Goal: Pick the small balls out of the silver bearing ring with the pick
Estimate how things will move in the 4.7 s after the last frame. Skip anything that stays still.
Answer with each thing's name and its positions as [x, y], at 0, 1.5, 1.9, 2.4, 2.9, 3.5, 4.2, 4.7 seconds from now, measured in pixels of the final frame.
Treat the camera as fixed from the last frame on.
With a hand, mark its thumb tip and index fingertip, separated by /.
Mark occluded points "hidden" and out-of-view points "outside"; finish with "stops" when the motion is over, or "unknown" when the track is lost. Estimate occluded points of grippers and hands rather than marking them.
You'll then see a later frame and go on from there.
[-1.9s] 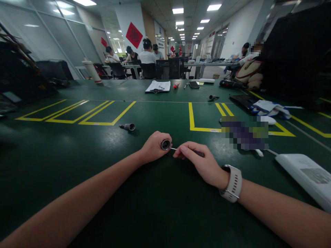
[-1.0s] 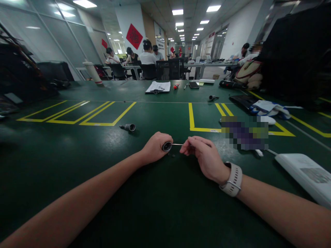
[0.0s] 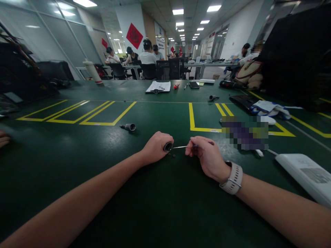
silver bearing ring housing: [168, 147] [149, 130] [158, 134] [167, 143] [171, 150] [177, 158] [172, 157] [172, 154]
purple-handled pick: [189, 147] [185, 192] [206, 161] [211, 168] [206, 168] [219, 170] [217, 166] [211, 171]
left hand: [169, 146]/[169, 149] [160, 127]/[154, 128] [167, 141]/[162, 130] [173, 150]/[171, 135] [176, 154]/[175, 140] [181, 162]/[180, 149] [177, 158]/[177, 148] [178, 157]/[176, 146]
right hand: [190, 138]/[189, 148] [183, 197]/[170, 204] [200, 163]/[191, 163] [200, 167]/[200, 172] [195, 164]/[197, 171] [205, 169]/[198, 166] [209, 162]/[207, 171] [197, 171]/[198, 181]

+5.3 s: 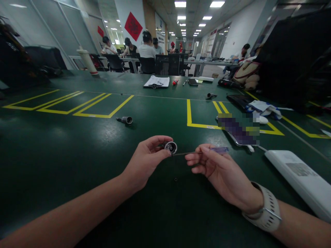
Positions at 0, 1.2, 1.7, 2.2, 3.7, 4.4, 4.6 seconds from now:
silver bearing ring housing: [171, 147] [169, 147] [173, 148] [173, 147] [172, 153] [154, 121] [154, 120]
purple-handled pick: [204, 152] [203, 161] [203, 165] [201, 155] [204, 185] [195, 173] [194, 173]
left hand: [175, 151]/[173, 140] [174, 152]/[171, 139] [176, 153]/[172, 141] [176, 152]/[172, 141] [173, 151]/[177, 146] [156, 123]/[159, 117] [157, 123]/[158, 115]
right hand: [201, 147]/[197, 151] [197, 155]/[196, 166] [188, 162]/[190, 173] [200, 148]/[195, 155] [190, 181]/[181, 181] [185, 172]/[178, 173] [183, 173]/[177, 174]

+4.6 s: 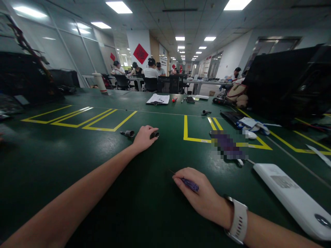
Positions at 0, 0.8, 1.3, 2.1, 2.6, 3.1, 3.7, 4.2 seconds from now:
silver bearing ring housing: [154, 134] [166, 160] [168, 169] [163, 141] [160, 142] [161, 143] [162, 144] [162, 145]
purple-handled pick: [186, 182] [200, 166] [197, 179] [182, 146] [179, 148] [181, 147] [181, 148] [178, 147]
left hand: [157, 137]/[158, 129] [176, 165]/[169, 161] [176, 167]/[170, 171] [169, 143]/[166, 145] [169, 141]/[163, 144] [168, 142]/[163, 146] [169, 143]/[163, 146] [169, 146]/[165, 148]
right hand: [177, 181]/[172, 183] [194, 160]/[189, 165] [183, 176]/[180, 180] [173, 146]/[172, 148] [171, 145]/[169, 146] [174, 144]/[171, 145] [174, 145]/[171, 147] [176, 144]/[174, 146]

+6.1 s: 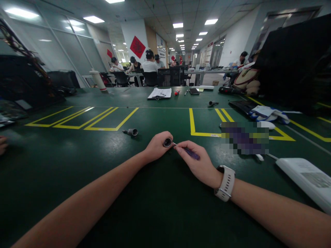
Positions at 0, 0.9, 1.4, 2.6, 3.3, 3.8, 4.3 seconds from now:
right hand: [178, 150]/[174, 150] [181, 145]/[176, 145] [179, 146]/[175, 147] [180, 145]/[176, 146] [185, 143]/[182, 147] [184, 145]/[182, 150] [183, 145]/[180, 149]

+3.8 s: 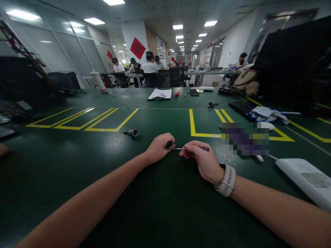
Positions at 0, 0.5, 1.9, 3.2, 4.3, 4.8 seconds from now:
silver bearing ring housing: [169, 145] [169, 145] [169, 145] [168, 145] [168, 143] [158, 134]
purple-handled pick: [190, 149] [192, 148] [190, 151] [184, 147] [191, 148] [184, 147]
left hand: [174, 146]/[171, 148] [174, 145]/[172, 147] [173, 144]/[171, 147] [173, 145]/[172, 148] [171, 143]/[170, 145] [168, 131]/[160, 132]
right hand: [185, 146]/[183, 151] [184, 145]/[181, 150] [180, 148]/[176, 151] [184, 143]/[182, 146] [184, 144]/[183, 149] [178, 148]/[174, 144]

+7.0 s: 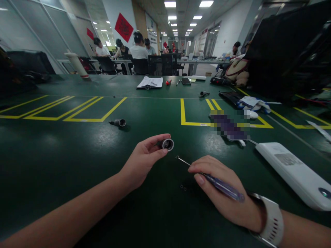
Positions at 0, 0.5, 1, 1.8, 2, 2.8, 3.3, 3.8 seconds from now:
silver bearing ring housing: [168, 145] [174, 153] [171, 157] [169, 150] [170, 150] [177, 158] [173, 161] [170, 150]
purple-handled pick: [213, 180] [205, 185] [201, 193] [211, 171] [218, 185] [210, 193] [208, 198] [211, 168]
left hand: [172, 150]/[170, 136] [176, 160]/[178, 144] [174, 156]/[177, 150] [172, 153]/[174, 142] [173, 153]/[174, 142] [181, 163]/[182, 148] [177, 160]/[181, 153] [174, 155]/[172, 142]
right hand: [197, 178]/[188, 174] [194, 185]/[182, 172] [191, 190]/[177, 177] [200, 164]/[201, 183] [202, 177]/[203, 197] [194, 187]/[184, 179] [191, 190]/[182, 182] [203, 159]/[200, 176]

